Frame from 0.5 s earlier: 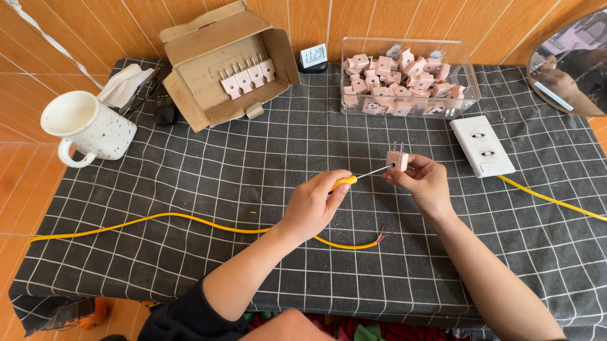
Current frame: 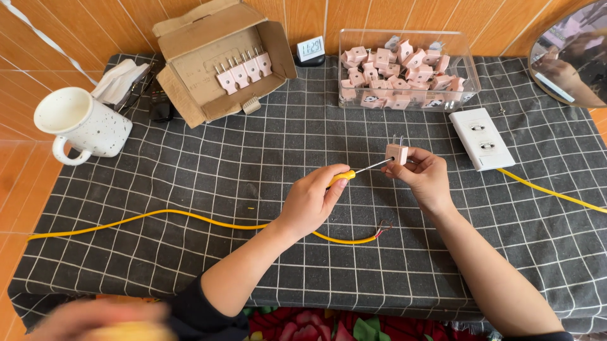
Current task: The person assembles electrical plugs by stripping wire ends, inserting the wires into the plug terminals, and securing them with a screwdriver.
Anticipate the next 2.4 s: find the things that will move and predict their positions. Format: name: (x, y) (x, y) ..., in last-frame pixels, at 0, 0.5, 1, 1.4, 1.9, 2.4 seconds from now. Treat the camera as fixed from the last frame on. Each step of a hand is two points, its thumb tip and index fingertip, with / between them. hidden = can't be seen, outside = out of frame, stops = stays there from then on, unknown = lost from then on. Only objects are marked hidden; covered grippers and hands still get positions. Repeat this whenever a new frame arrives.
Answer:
pink two-pin plug: (396, 153) (396, 153) (396, 155) (390, 159) stops
left hand: (344, 178)/(348, 167) (341, 177)/(345, 170) (337, 176)/(341, 176) (335, 179)/(343, 182) stops
right hand: (386, 165)/(392, 155) (387, 164)/(391, 154) (388, 167)/(392, 154) (380, 171)/(389, 160) (377, 176)/(385, 166) (378, 175)/(385, 166)

